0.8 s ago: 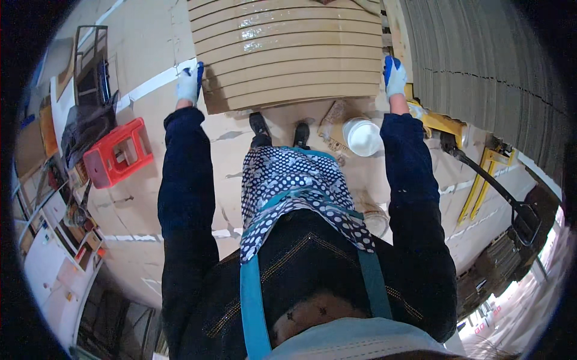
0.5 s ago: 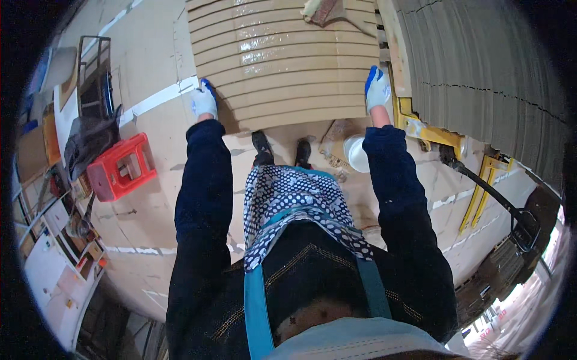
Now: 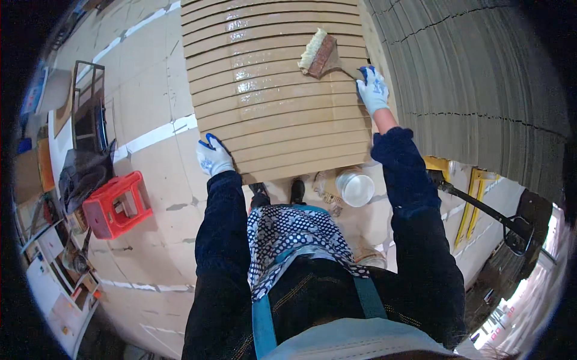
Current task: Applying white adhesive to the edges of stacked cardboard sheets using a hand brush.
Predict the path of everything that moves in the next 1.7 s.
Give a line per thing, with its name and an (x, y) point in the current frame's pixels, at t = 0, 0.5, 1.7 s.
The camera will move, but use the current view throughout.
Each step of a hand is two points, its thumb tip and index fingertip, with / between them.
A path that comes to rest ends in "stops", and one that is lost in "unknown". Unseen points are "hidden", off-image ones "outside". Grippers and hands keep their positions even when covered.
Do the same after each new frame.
wide wooden glue brush: (326, 58) (308, 35) (313, 152)
right hand: (359, 80)/(364, 66) (307, 22)/(311, 18) (316, 145)/(318, 142)

